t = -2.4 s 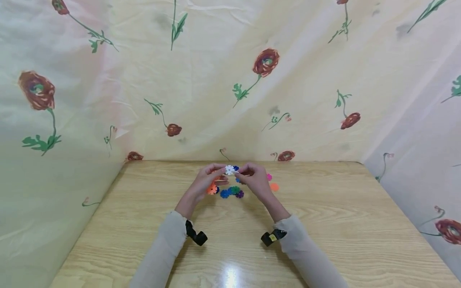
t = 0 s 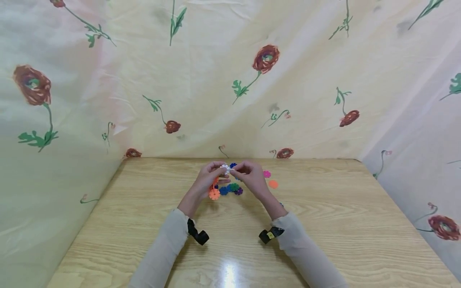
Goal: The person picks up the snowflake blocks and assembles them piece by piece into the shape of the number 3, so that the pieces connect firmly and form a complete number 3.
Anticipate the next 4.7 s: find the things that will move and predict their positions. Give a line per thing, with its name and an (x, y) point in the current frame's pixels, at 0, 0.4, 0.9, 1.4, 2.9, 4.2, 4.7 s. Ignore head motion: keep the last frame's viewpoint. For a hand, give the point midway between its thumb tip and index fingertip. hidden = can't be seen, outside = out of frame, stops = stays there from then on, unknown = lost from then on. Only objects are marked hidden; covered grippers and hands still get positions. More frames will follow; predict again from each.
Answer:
blue snowflake block: hidden hidden (277, 206) (277, 206) (276, 205) (249, 176) (238, 170)
right hand: (239, 171) (239, 171) (246, 178) (262, 190) (281, 206) (257, 175) (245, 166)

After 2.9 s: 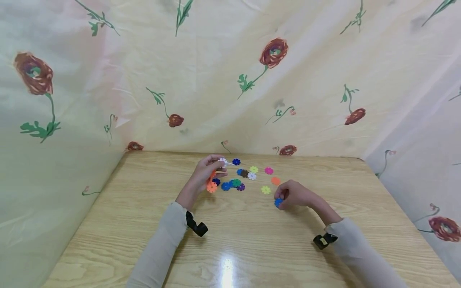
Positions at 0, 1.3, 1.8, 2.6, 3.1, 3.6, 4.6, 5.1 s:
blue snowflake block: (279, 202) (252, 173) (241, 167) (238, 165) stops
right hand: (284, 204) (260, 172) (248, 163) (245, 164) stops

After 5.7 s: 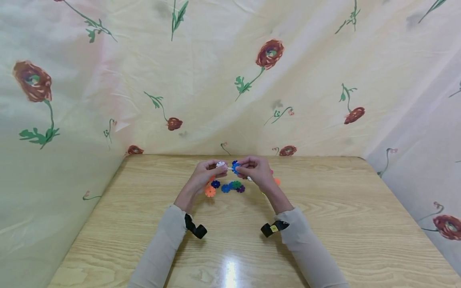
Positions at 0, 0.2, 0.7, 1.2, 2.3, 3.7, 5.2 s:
blue snowflake block: (236, 169) (236, 169) (236, 166) (235, 168) (237, 164) (236, 162) (231, 157)
yellow snowflake block: (265, 192) (265, 192) (265, 192) (265, 192) (265, 192) (265, 192) (245, 166)
right hand: (244, 166) (244, 166) (244, 164) (244, 166) (246, 163) (254, 164) (253, 167)

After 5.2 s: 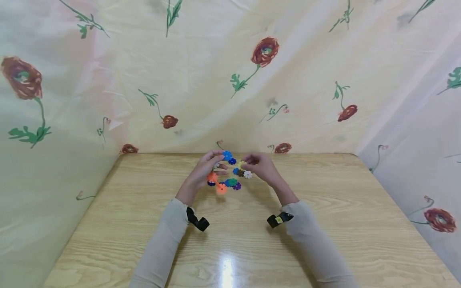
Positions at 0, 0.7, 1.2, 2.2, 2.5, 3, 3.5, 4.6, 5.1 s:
yellow snowflake block: (241, 163) (236, 158) (234, 159) (235, 158) (234, 159) (233, 161) (231, 161) stops
right hand: (249, 164) (244, 158) (242, 160) (244, 158) (243, 158) (242, 161) (240, 161) (239, 181) (241, 182)

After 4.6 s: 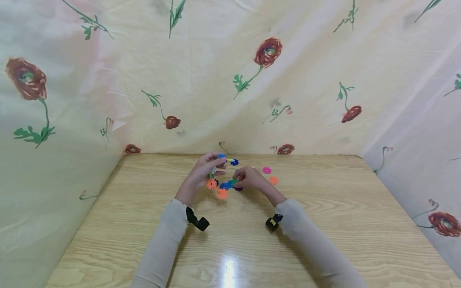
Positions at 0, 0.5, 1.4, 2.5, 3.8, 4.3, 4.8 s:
green snowflake block: (234, 182) (237, 183) (241, 166) (238, 161) (236, 163) stops
right hand: (241, 182) (244, 183) (249, 163) (247, 159) (245, 162) stops

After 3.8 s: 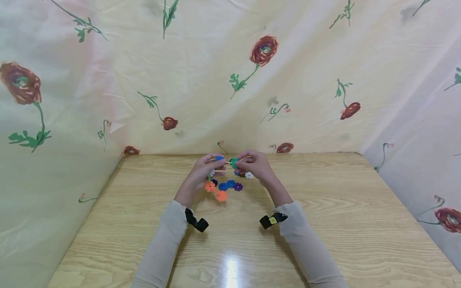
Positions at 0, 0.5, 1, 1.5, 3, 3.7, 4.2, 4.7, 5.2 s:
right hand: (243, 162) (244, 162) (244, 162) (244, 163) (244, 157) (241, 159) (242, 167) (245, 184) (245, 189)

